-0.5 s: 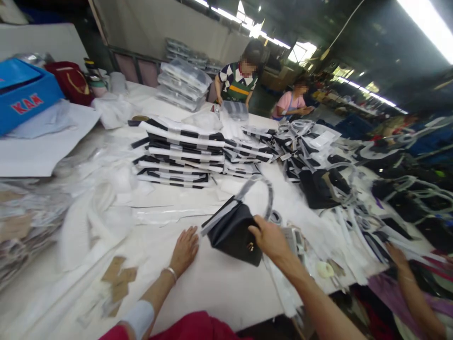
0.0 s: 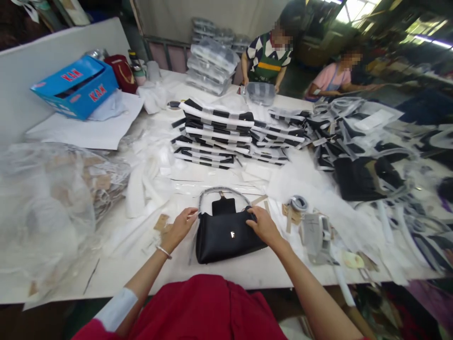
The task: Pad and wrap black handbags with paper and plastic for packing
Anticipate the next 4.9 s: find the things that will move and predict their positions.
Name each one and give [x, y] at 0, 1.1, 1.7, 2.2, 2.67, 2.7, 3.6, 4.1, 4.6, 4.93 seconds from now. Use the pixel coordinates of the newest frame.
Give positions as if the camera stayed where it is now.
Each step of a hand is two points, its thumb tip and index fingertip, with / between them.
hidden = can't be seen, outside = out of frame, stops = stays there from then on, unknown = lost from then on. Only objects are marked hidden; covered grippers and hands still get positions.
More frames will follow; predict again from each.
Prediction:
black handbag with gold clasp: [228, 236] [228, 244] [230, 248] [231, 251] [230, 248] [231, 248] [236, 236] [235, 218] stops
left hand: [196, 214]/[198, 210] [223, 236]/[224, 231] [225, 244]/[224, 247] [226, 238]/[228, 238] [231, 247]/[233, 239] [233, 254]/[234, 242] [226, 252]/[238, 242] [218, 230]/[231, 224] [223, 245]/[231, 227] [228, 244]/[236, 232]
right hand: [249, 221]/[247, 212] [233, 246]/[228, 232] [233, 242]/[230, 231] [231, 244]/[233, 242] [232, 235]/[234, 236] [232, 235]/[234, 236] [242, 269]/[239, 241] [244, 237]/[234, 225] [232, 243]/[233, 224] [230, 241]/[237, 220]

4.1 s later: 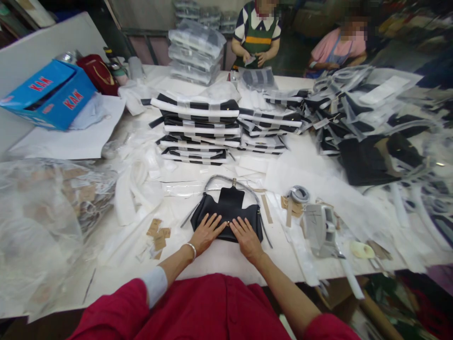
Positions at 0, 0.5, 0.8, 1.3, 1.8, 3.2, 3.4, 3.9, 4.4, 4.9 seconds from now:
translucent white padding sheet: hidden hidden hidden hidden hidden [292, 173] [273, 184] [219, 213] [216, 211] [227, 208]
left hand: [213, 231]/[226, 224] [220, 245]/[226, 227] [224, 244]/[231, 231] [224, 241]/[231, 229] [224, 243]/[231, 229] [224, 241]/[231, 229] [225, 241]/[231, 229] [226, 246]/[227, 236] [225, 247]/[229, 231] [225, 247]/[228, 228]
right hand: [241, 236]/[229, 224] [229, 243]/[228, 223] [226, 241]/[232, 218] [264, 187]/[265, 184] [261, 181]/[271, 180] [305, 170]/[300, 173] unknown

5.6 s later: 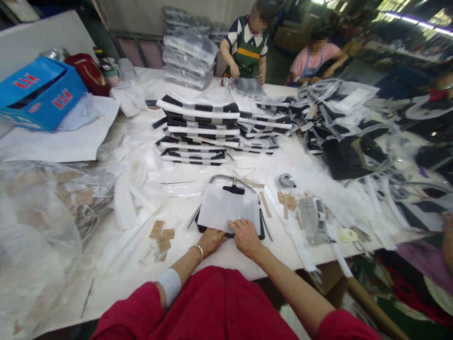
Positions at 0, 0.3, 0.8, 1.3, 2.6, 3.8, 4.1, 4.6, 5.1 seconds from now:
left hand: [225, 238]/[228, 232] [226, 238]/[229, 232] [226, 234]/[232, 229] [222, 233]/[234, 226] [230, 229]/[235, 221] [233, 245]/[238, 230] [231, 244]/[239, 231] [230, 218]/[233, 219] [230, 219]/[231, 203]
right hand: [236, 232]/[230, 222] [231, 236]/[228, 228] [234, 237]/[228, 223] [238, 234]/[233, 218] [236, 222]/[235, 225] [240, 192]/[237, 190] [232, 186]/[233, 185] [237, 200]/[237, 195] [234, 206]/[230, 201]

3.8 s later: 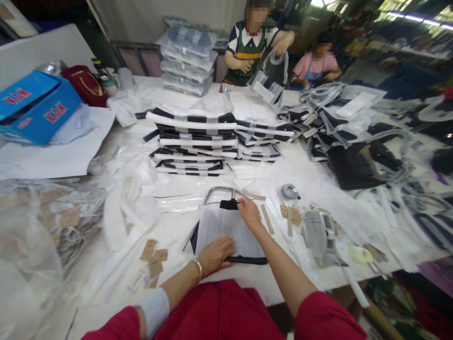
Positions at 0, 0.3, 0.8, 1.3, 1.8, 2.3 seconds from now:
left hand: [231, 268]/[237, 251] [229, 267]/[238, 252] [228, 236]/[231, 237] [228, 237]/[229, 219] [229, 235]/[224, 217] [226, 227]/[223, 219]
right hand: [239, 207]/[236, 204] [230, 199]/[231, 197] [236, 216]/[235, 210] [233, 223]/[229, 217] [231, 217]/[232, 215] [232, 215]/[237, 201]

